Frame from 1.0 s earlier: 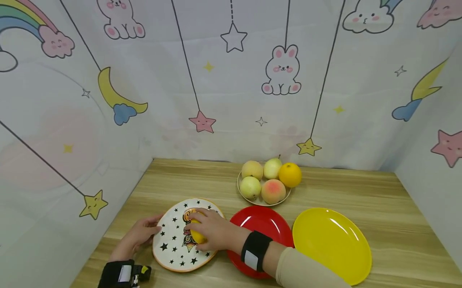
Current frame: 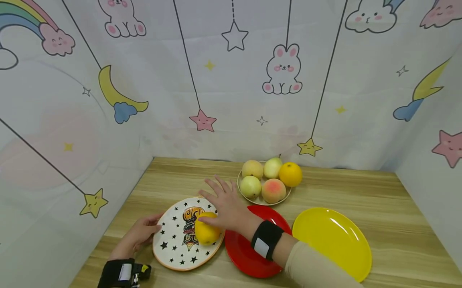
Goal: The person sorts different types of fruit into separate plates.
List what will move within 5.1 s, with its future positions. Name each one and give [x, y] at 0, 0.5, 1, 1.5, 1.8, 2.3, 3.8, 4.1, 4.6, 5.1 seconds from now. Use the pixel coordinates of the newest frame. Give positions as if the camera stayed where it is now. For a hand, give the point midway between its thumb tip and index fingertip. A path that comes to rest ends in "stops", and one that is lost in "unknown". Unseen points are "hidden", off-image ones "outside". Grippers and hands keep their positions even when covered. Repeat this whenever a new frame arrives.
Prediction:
orange: [290, 174] [290, 174] [290, 174] [290, 174] [290, 174] [290, 174] [289, 172] [289, 171] [290, 167] [275, 165]
right hand: [196, 203] [214, 185] [245, 167] [262, 158] [271, 154] [279, 157] [278, 166] [278, 166] [279, 161] [264, 160]

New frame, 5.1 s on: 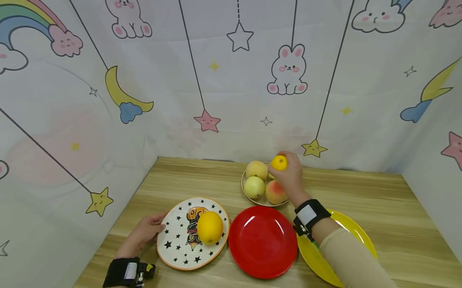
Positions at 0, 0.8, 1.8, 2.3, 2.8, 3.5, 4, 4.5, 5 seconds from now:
orange: [280, 166] [242, 176] [216, 194] [212, 198] [208, 200] [201, 206] stops
right hand: [268, 160] [230, 173] [204, 190] [201, 194] [196, 197] [190, 203] [190, 202] [194, 196] [206, 187]

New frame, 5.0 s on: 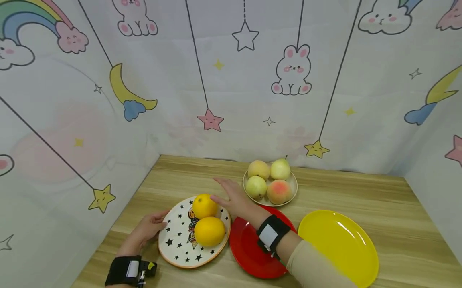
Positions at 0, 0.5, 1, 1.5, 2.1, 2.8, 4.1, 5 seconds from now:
left hand: [166, 216] [166, 216] [165, 216] [162, 205] [221, 198] [248, 212] [241, 214] [241, 212]
right hand: [209, 186] [234, 178] [260, 179] [270, 184] [270, 184] [263, 188] [264, 190] [268, 187]

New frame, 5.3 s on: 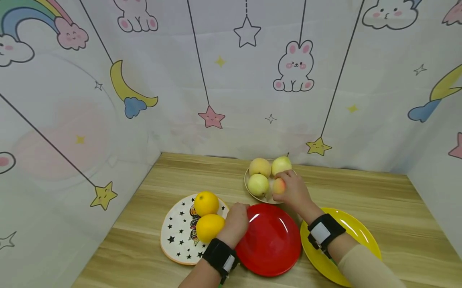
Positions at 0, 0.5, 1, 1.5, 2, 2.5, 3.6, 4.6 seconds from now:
red-blushed peach: [282, 187] [278, 194] [276, 199] [274, 206] [270, 215] [268, 222] stops
right hand: [269, 186] [266, 193] [264, 198] [261, 204] [257, 214] [254, 222] stops

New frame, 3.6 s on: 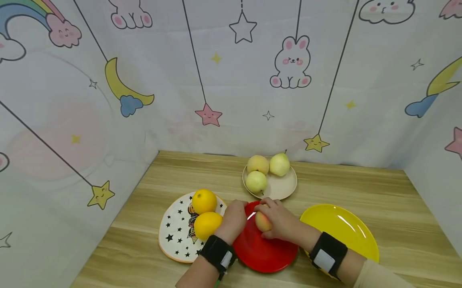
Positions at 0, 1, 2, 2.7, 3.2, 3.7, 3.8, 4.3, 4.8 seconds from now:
right hand: [253, 221] [253, 218] [255, 176] [249, 156] [242, 151] [239, 152] [238, 153] [237, 157] [238, 160]

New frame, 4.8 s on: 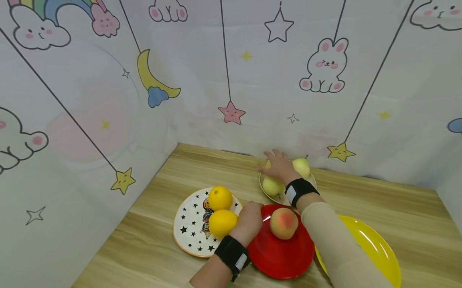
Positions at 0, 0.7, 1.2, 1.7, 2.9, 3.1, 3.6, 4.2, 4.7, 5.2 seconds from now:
pale yellow peach: [272, 166] [272, 167] [274, 167] [272, 167] [279, 159] [284, 162] [300, 188] [311, 223] [304, 251] [287, 253]
right hand: [257, 160] [259, 165] [263, 165] [261, 166] [267, 160] [273, 164] [288, 189] [297, 224] [291, 251] [274, 255]

